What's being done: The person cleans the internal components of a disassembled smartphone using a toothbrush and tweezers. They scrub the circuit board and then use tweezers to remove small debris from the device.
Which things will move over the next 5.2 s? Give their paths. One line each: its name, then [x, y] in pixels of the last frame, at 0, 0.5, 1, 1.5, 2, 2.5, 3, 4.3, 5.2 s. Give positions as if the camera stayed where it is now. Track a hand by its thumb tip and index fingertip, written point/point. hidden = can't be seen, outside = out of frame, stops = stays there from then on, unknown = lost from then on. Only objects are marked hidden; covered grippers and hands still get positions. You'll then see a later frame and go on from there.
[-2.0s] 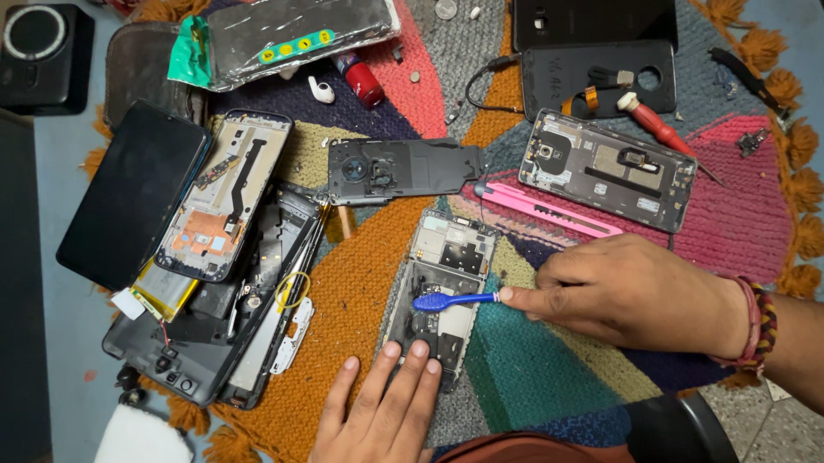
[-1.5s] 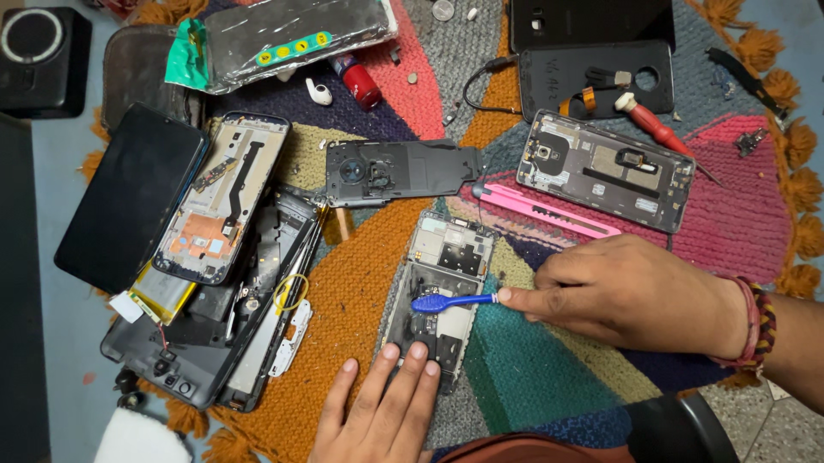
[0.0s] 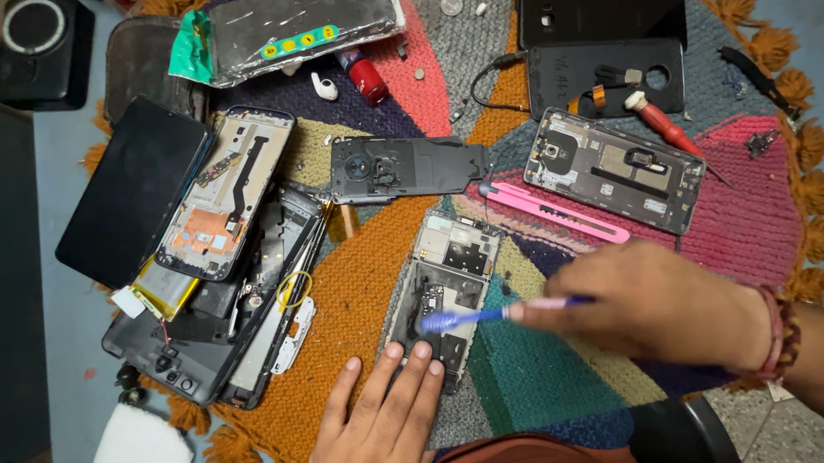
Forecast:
blue and pink toothbrush: [502, 314] [500, 312] [500, 294] [500, 289] [498, 305] [498, 318] [497, 303] [498, 301] [502, 318]
right hand: [554, 334]/[507, 316] [548, 329]/[508, 313] [553, 320]/[514, 302] [556, 314]/[511, 296] [549, 325]/[507, 310] [549, 338]/[506, 324] [550, 327]/[505, 307] [551, 326]/[505, 307] [545, 334]/[502, 322]

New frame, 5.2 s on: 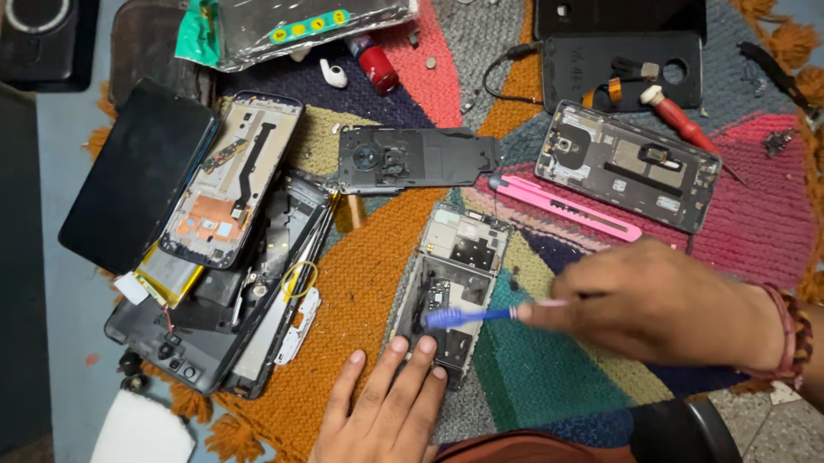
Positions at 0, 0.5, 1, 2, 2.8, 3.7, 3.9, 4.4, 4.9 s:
blue and pink toothbrush: [509, 313] [505, 319] [505, 297] [505, 320] [503, 309] [506, 288] [506, 303] stops
right hand: [552, 330]/[509, 316] [563, 332]/[518, 326] [559, 318]/[514, 303] [560, 334]/[516, 327] [560, 332]/[515, 311] [559, 313]/[518, 297] [559, 326]/[514, 307] stops

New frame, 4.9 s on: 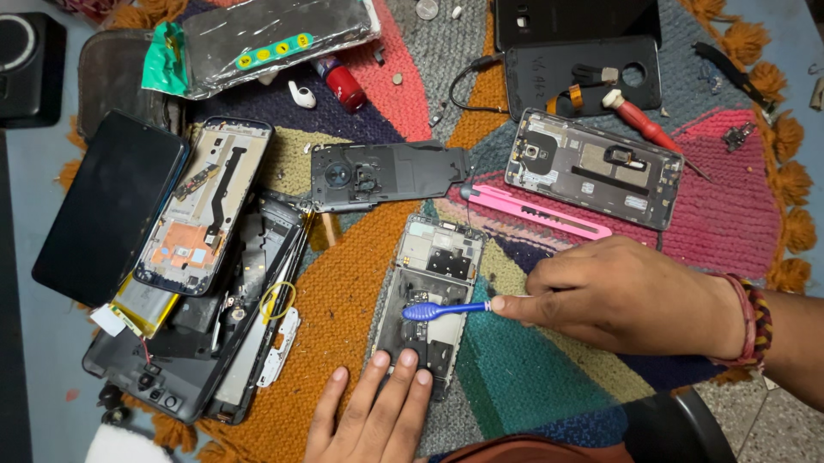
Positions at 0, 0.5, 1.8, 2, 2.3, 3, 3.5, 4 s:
blue and pink toothbrush: [484, 306] [484, 305] [483, 305] [483, 305] [484, 305] [485, 305] [485, 304] [485, 324]
left hand: [425, 423]/[419, 375] [431, 432]/[417, 372] [429, 432]/[419, 374] [427, 427]/[419, 374] [423, 425]/[419, 376] [429, 431]/[419, 376] [434, 438]/[419, 374] [424, 439]/[419, 374]

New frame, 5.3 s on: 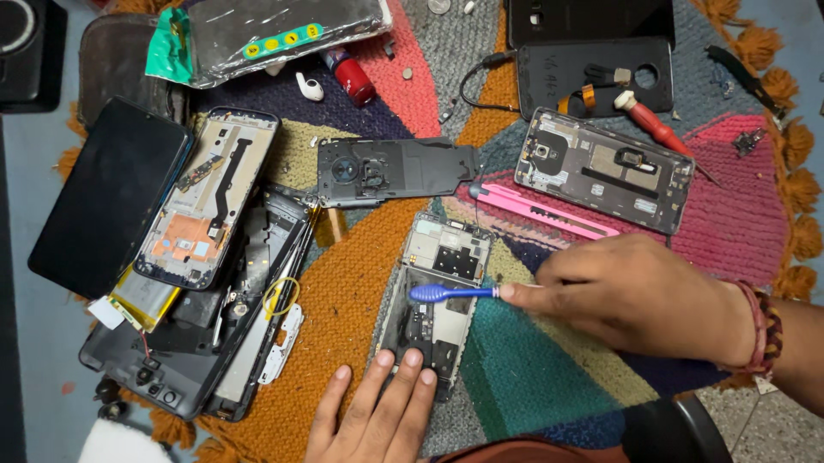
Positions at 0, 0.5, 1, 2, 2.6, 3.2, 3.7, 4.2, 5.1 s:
blue and pink toothbrush: [492, 292] [491, 319] [496, 309] [502, 295] [497, 311] [497, 318] [500, 280] [496, 313] [489, 334]
left hand: [422, 415]/[422, 372] [429, 433]/[422, 370] [433, 436]/[425, 372] [426, 419]/[430, 375] [433, 431]/[426, 370] [426, 412]/[428, 374] [425, 412]/[427, 377] [427, 410]/[429, 379] [428, 418]/[429, 374]
right hand: [550, 321]/[503, 298] [543, 334]/[497, 320] [546, 326]/[500, 311] [561, 332]/[519, 304] [554, 338]/[516, 318] [557, 340]/[508, 321] [561, 314]/[511, 288] [552, 328]/[503, 317] [544, 343]/[501, 336]

